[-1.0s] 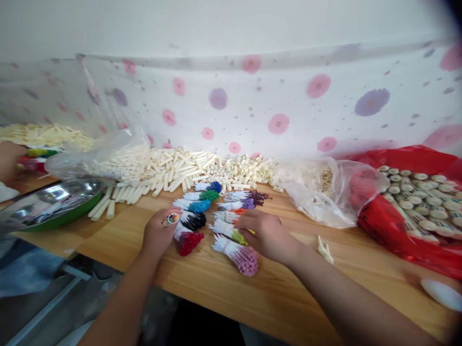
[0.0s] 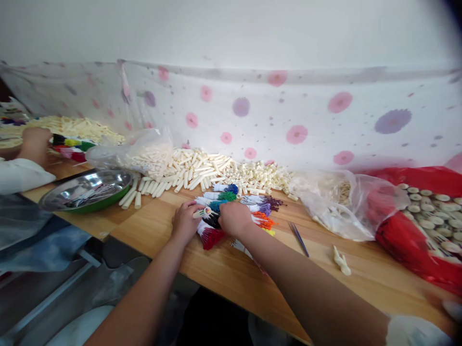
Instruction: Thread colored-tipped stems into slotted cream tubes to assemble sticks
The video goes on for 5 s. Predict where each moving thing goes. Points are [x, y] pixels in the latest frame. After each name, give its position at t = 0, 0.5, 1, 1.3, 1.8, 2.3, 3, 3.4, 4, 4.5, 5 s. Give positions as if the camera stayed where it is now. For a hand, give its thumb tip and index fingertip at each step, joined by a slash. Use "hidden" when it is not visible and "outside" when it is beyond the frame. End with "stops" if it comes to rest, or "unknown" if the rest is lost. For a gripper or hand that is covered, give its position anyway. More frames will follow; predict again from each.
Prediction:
slotted cream tube: [202, 213] [277, 230] [282, 209] [275, 212] [274, 217] [281, 226] stops
black-tipped white stem: hidden hidden [294, 223] [295, 225] [359, 219] [354, 241] [336, 237] [330, 231] [313, 232] hidden hidden
left hand: [200, 213]/[204, 208] [279, 236]/[272, 240] [300, 219]/[294, 226] [300, 223]/[293, 231] [293, 215]/[286, 222] [286, 228]/[281, 224] [287, 230]/[279, 225] [282, 228]/[278, 227] [277, 227]/[276, 227] stops
right hand: [224, 215]/[223, 215] [288, 233]/[287, 235] [308, 217]/[303, 209] [309, 221]/[305, 214] [387, 231]/[389, 223] [376, 256]/[372, 249] [344, 251]/[345, 239] [345, 246]/[341, 234] [320, 235]/[317, 234] [316, 233]/[309, 232] [312, 231]/[307, 233]

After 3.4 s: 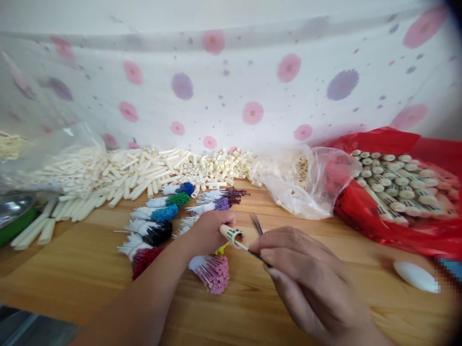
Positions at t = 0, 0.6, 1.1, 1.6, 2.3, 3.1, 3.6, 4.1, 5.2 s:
slotted cream tube: [230, 234] [232, 233] [233, 231] [233, 230] [231, 222] [133, 257] [140, 250] [232, 232] [240, 238]
left hand: [231, 232]/[224, 234] [226, 232]/[224, 233] [225, 229]/[224, 231] [225, 229]/[223, 230] [226, 222]/[220, 223] [139, 257]/[147, 246] [141, 256]/[145, 244] [240, 243]/[232, 251] [247, 236]/[247, 235]
right hand: [274, 266]/[256, 260] [257, 244]/[249, 247] [256, 240]/[246, 241] [251, 238]/[244, 243] [270, 218]/[264, 215] [152, 256]/[156, 253] [174, 248]/[176, 245] [250, 242]/[244, 247] unknown

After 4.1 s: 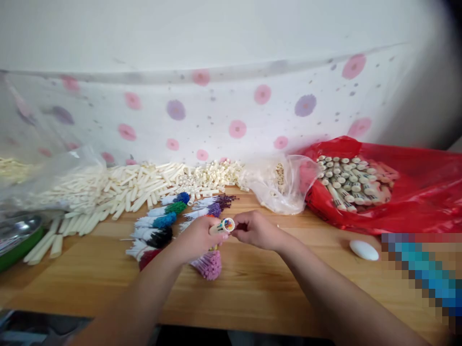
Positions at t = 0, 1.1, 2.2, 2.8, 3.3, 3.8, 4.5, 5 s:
slotted cream tube: [222, 227] [228, 232] [232, 237] [234, 225] [235, 224] [235, 219] [231, 227] [225, 218]
red-tipped white stem: hidden hidden [249, 236] [248, 224] hidden hidden hidden hidden
left hand: [228, 234]/[222, 241] [234, 230]/[234, 229] [231, 242]/[228, 236] [235, 232]/[230, 232] [240, 230]/[225, 231] [239, 225]/[224, 227] [236, 228]/[221, 230] [235, 219]/[229, 221]

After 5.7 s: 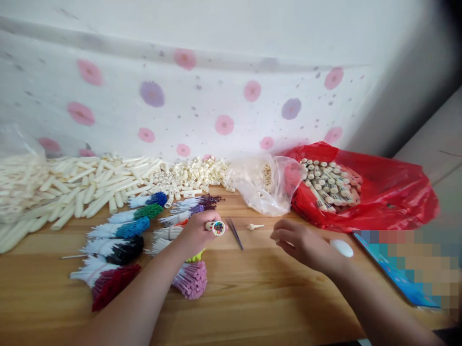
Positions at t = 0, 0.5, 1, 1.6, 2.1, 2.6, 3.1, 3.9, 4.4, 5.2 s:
slotted cream tube: [215, 228] [214, 231] [214, 230] [217, 228] [215, 225] [222, 222] [230, 220] [230, 215] [357, 172] hidden
cream cap with prong: [252, 238] [235, 236] [231, 236] [231, 230] [226, 225] [234, 215] [241, 209] [240, 206] [375, 178] hidden
left hand: [225, 227]/[216, 232] [221, 230]/[216, 235] [216, 231]/[216, 234] [216, 230]/[215, 234] [214, 227]/[211, 232] [225, 226]/[218, 231] [233, 226]/[234, 231] [231, 224]/[230, 235] [222, 215]/[219, 223] [225, 221]/[220, 231]
right hand: [278, 240]/[273, 243] [239, 245]/[238, 233] [231, 242]/[230, 232] [229, 238]/[230, 226] [236, 229]/[230, 224] [238, 214]/[234, 216] [238, 216]/[241, 205] [243, 209]/[239, 200] [375, 175]/[377, 173] [319, 160]/[316, 161]

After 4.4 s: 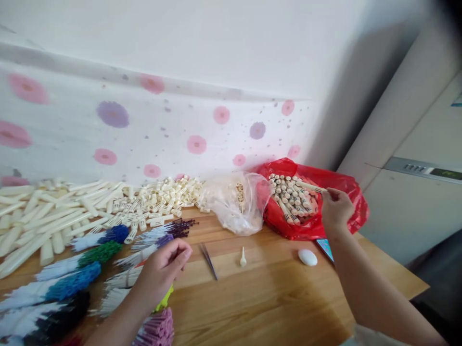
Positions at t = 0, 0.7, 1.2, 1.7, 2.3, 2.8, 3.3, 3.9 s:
left hand: [191, 250]/[189, 259] [195, 256]/[191, 268] [193, 256]/[191, 265] [188, 257]/[190, 264] [192, 261]/[190, 268] [187, 258]/[186, 265] [192, 262]/[196, 250] [195, 258]/[198, 248]
right hand: [324, 190]/[326, 188] [281, 180]/[279, 181] unknown

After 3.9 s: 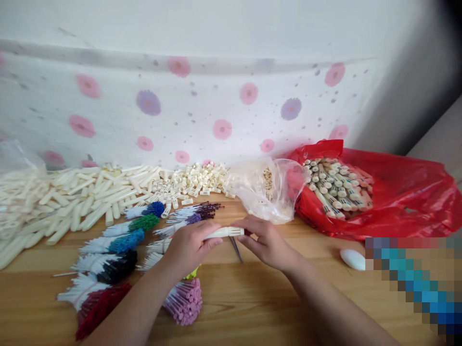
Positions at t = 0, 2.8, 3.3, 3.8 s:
slotted cream tube: [223, 233] [238, 228] [239, 227] [236, 232]
right hand: [240, 238]/[229, 228] [239, 233]/[243, 225] [239, 234]/[242, 226] [236, 239]/[240, 229]

